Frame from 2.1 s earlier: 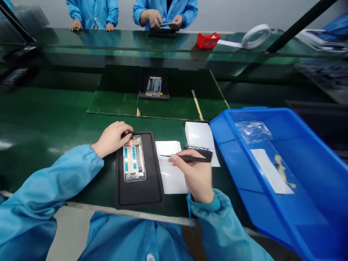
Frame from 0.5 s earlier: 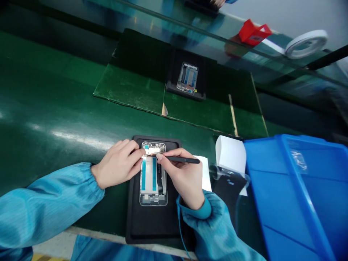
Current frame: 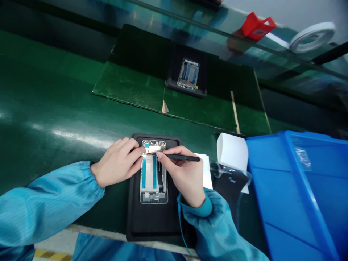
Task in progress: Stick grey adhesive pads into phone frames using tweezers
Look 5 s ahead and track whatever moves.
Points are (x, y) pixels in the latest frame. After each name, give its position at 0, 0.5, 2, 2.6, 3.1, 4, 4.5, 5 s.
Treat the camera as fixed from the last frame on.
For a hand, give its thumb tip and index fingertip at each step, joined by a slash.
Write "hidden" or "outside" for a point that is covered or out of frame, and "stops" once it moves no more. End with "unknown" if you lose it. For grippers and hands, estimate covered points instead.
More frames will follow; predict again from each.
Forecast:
black tweezers: (177, 157) (177, 156) (206, 154) (204, 153) (203, 152) (310, 225) (316, 243) (346, 256)
black tray with phone frame: (154, 187) (154, 187) (137, 188) (18, 144) stops
black tray with phone frame: (188, 71) (188, 71) (188, 71) (188, 71) (194, 65) (134, 181) stops
white sheet of grey adhesive pads: (206, 173) (206, 173) (206, 173) (206, 173) (206, 173) (206, 173) (213, 201) (214, 248)
left hand: (142, 157)/(144, 151) (143, 159)/(147, 151) (115, 159)/(108, 164) (93, 92)/(77, 98) (173, 70)/(163, 72) (179, 156)/(183, 143) (198, 218)/(199, 208) (200, 184)/(192, 186)
right hand: (158, 152)/(163, 154) (158, 153)/(163, 154) (195, 145)/(196, 145) (195, 143)/(189, 144) (197, 143)/(190, 145) (279, 208)/(273, 200) (289, 224)/(285, 216) (316, 231)/(308, 221)

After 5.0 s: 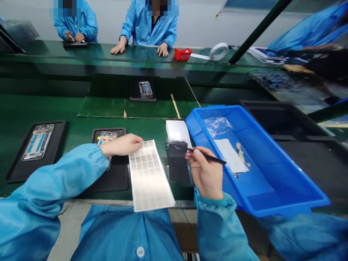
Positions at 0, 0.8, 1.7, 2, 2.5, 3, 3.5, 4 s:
black tweezers: (207, 157) (162, 149) (150, 147) (152, 148) (165, 146) (160, 151) (157, 152) (159, 150)
white sheet of grey adhesive pads: (149, 175) (143, 168) stops
left hand: (142, 147)/(142, 152) (145, 169)/(145, 155) (144, 170)/(145, 158) (145, 169)/(145, 156) (142, 159)/(141, 157) (136, 152)/(138, 154) (133, 151)/(134, 152) (108, 144)/(109, 138)
right hand: (193, 150)/(195, 148) (153, 149)/(154, 146) (140, 149)/(141, 147) (143, 150)/(144, 148) (152, 148)/(155, 146) (147, 152)/(149, 150) (144, 153)/(147, 150) (146, 149)/(149, 149)

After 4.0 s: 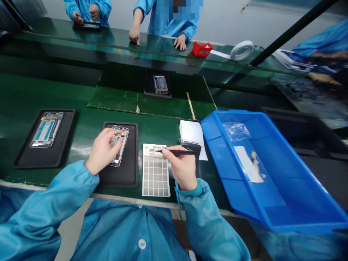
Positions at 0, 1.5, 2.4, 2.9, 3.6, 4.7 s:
black tweezers: (177, 152) (146, 140) stops
left hand: (120, 139)/(122, 133) (122, 148)/(124, 143) stops
right hand: (162, 150)/(165, 149) (134, 140)/(138, 142) stops

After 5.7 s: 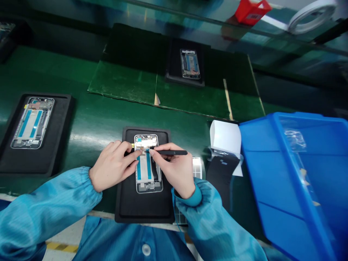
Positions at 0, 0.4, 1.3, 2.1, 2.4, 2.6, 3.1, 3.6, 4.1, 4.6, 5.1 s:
black tweezers: (167, 152) (168, 153) (170, 151) (170, 150) (172, 150) (179, 151) (179, 147) (174, 146) (177, 147) (330, 187) (206, 162)
black tray with phone frame: (145, 175) (145, 175) (145, 175) (145, 175) (143, 175) (139, 171) (32, 129) (28, 133) stops
black tray with phone frame: (186, 63) (186, 63) (186, 63) (186, 63) (186, 63) (186, 63) (186, 63) (186, 63) (182, 59) (119, 146) (136, 170)
left hand: (136, 161)/(141, 151) (136, 161)/(141, 151) (135, 163)/(141, 154) (130, 168)/(138, 158) (123, 161)/(119, 152) (119, 156)/(117, 152) outside (140, 83)/(131, 81) (163, 62)/(155, 65) (119, 100)/(121, 100) (169, 143)/(169, 138)
right hand: (152, 150)/(154, 151) (152, 150)/(155, 151) (154, 148)/(157, 148) (154, 148)/(156, 148) (156, 148)/(158, 148) (162, 147)/(165, 146) (165, 144)/(165, 142) (164, 142)/(163, 142) (167, 142)/(165, 142) (289, 166)/(282, 159) (192, 162)/(192, 159)

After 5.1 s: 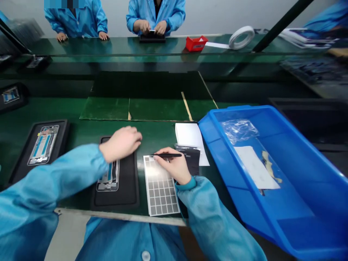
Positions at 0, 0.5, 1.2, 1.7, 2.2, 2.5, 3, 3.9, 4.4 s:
black tweezers: (166, 155) (163, 156) (164, 156) (166, 156) (169, 160) (164, 162) (159, 164) (135, 154) (129, 153)
left hand: (139, 145)/(140, 142) (145, 174)/(145, 162) (144, 173)/(145, 161) (143, 173)/(144, 162) (143, 163)/(143, 163) (136, 163)/(138, 166) (132, 163)/(133, 166) (98, 176)/(105, 156) (110, 183)/(109, 162)
right hand: (155, 156)/(157, 155) (153, 157)/(155, 155) (153, 157)/(155, 156) (154, 157)/(157, 156) (153, 162)/(158, 159) (148, 162)/(153, 159) (142, 164)/(148, 162) (121, 154)/(126, 155) (115, 156)/(121, 156)

